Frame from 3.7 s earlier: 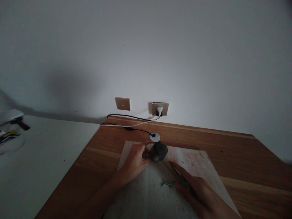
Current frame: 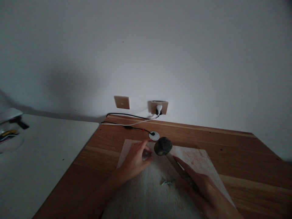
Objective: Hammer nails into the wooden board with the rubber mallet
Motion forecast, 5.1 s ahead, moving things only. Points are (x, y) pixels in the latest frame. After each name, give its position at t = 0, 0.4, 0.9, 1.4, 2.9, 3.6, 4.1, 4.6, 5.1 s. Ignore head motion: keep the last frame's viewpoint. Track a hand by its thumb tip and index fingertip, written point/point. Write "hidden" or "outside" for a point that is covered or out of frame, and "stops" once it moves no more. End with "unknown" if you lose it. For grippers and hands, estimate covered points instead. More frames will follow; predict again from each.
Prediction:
rubber mallet with wooden handle: (170, 158) (181, 148) (183, 147) (184, 148) (181, 153) (176, 162) stops
small metal nail: hidden (168, 182) (169, 180) (158, 153) (158, 153) (157, 155) stops
left hand: (148, 157)/(152, 142) (159, 176)/(161, 177) (168, 185)/(168, 188) (154, 152)/(159, 155) (155, 155)/(161, 139) stops
right hand: (180, 178)/(172, 158) (186, 162)/(182, 149) (188, 162)/(183, 149) (189, 161)/(184, 148) (191, 169)/(183, 153) (187, 182)/(177, 161) (187, 182)/(177, 161) (186, 184)/(178, 162) (186, 184)/(177, 162)

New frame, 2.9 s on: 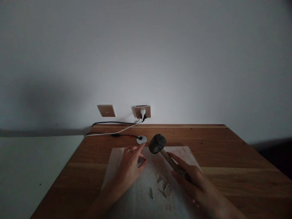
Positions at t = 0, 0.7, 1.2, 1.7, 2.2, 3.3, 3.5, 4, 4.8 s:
rubber mallet with wooden handle: (165, 155) (161, 164) (160, 164) (160, 164) (160, 165) (160, 164) (160, 164) (160, 165) (168, 154)
left hand: (143, 160)/(147, 143) (141, 161)/(146, 144) (141, 160)/(146, 145) (141, 161)/(147, 145) (141, 161)/(147, 145) (140, 162)/(146, 145) (140, 161)/(146, 145) (140, 161)/(146, 145) (153, 202)/(152, 206)
right hand: (173, 169)/(167, 154) (169, 183)/(162, 162) (169, 183)/(162, 163) (170, 184)/(164, 164) (169, 185)/(163, 164) (169, 184)/(163, 164) (169, 183)/(162, 164) (169, 185)/(163, 165) (174, 171)/(171, 157)

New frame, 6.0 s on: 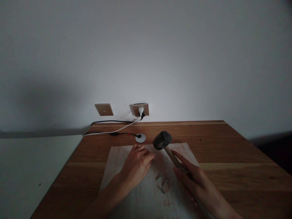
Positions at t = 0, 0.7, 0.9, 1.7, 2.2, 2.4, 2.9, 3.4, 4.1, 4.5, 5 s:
rubber mallet with wooden handle: (169, 151) (170, 152) (171, 156) (167, 162) stops
left hand: (149, 157)/(152, 162) (149, 158)/(155, 150) (148, 158)/(153, 146) (148, 159)/(152, 140) (147, 160)/(152, 141) (147, 160)/(152, 141) (147, 160)/(152, 141) (146, 160)/(152, 140) (148, 159)/(152, 142) stops
right hand: (174, 166)/(171, 153) (178, 168)/(172, 154) (182, 174)/(174, 158) (178, 181)/(170, 161) (176, 182)/(170, 162) (176, 183)/(170, 162) (177, 183)/(171, 163) stops

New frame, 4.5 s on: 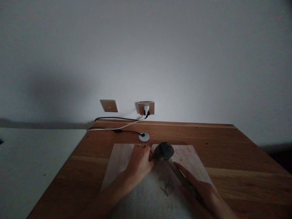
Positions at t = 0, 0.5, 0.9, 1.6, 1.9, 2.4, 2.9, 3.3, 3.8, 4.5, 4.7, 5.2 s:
rubber mallet with wooden handle: (172, 164) (172, 163) (177, 158) (188, 151) (187, 151) (189, 151) (188, 152) (187, 152) (187, 152) (185, 152) (185, 155) (184, 160)
small metal nail: (162, 179) (162, 179) (162, 179) (164, 176) (165, 175) (165, 159) (163, 156) stops
left hand: (150, 159)/(155, 141) (151, 159)/(156, 142) (153, 159)/(157, 146) (165, 179)/(168, 180) (164, 182)/(169, 182) (162, 160)/(167, 163) (160, 156)/(166, 159) (159, 157)/(165, 159) (159, 157)/(165, 161) (160, 157)/(166, 157) (160, 158)/(167, 148) (160, 159)/(164, 141)
right hand: (182, 188)/(175, 165) (183, 188)/(176, 164) (186, 182)/(180, 159) (193, 167)/(189, 152) (192, 168)/(189, 152) (194, 167)/(191, 152) (192, 167)/(188, 153) (192, 168)/(187, 153) (191, 167)/(186, 152) (191, 169)/(186, 154) (193, 172)/(186, 155) (198, 185)/(187, 161)

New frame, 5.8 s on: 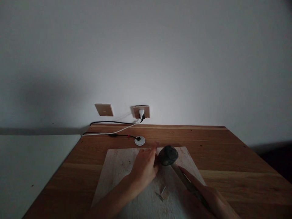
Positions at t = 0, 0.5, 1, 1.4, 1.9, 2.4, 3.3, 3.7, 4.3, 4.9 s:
rubber mallet with wooden handle: (176, 168) (176, 169) (176, 169) (175, 169) (177, 168) (175, 170) (189, 156) (192, 155) stops
small metal nail: (163, 191) (163, 191) (163, 191) (163, 191) (163, 191) (163, 191) hidden hidden (167, 179) (165, 160)
left hand: (154, 164)/(159, 144) (153, 163)/(159, 145) (154, 164)/(159, 145) (153, 164)/(159, 145) (155, 165)/(158, 145) (153, 164)/(158, 144) (166, 179)/(165, 177) (165, 193)/(171, 194) (165, 188)/(166, 192) (163, 159)/(166, 164)
right hand: (188, 196)/(179, 169) (188, 196)/(178, 169) (188, 195)/(178, 168) (186, 197)/(177, 168) (188, 195)/(179, 168) (186, 195)/(176, 169) (195, 175)/(192, 159) stops

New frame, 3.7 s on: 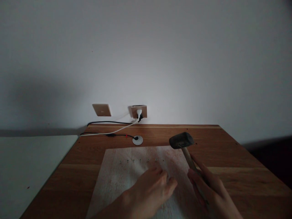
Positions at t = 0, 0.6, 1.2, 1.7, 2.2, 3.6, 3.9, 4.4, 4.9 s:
rubber mallet with wooden handle: (187, 153) (186, 153) (187, 153) (186, 153) (186, 153) (182, 165) stops
small metal nail: hidden (164, 176) (163, 158) stops
left hand: (161, 189)/(168, 190) (162, 185)/(163, 189) (159, 157)/(163, 162) (160, 160)/(162, 164) (163, 160)/(168, 153) (159, 160)/(164, 141) (159, 160)/(164, 141) (159, 161)/(163, 142) (160, 160)/(165, 144)
right hand: (191, 169)/(187, 156) (191, 168)/(189, 156) (191, 170)/(188, 156) (192, 170)/(189, 156) (193, 172)/(189, 157) (192, 188)/(182, 163) (194, 193)/(184, 165) (194, 189)/(183, 163) (193, 188)/(181, 162)

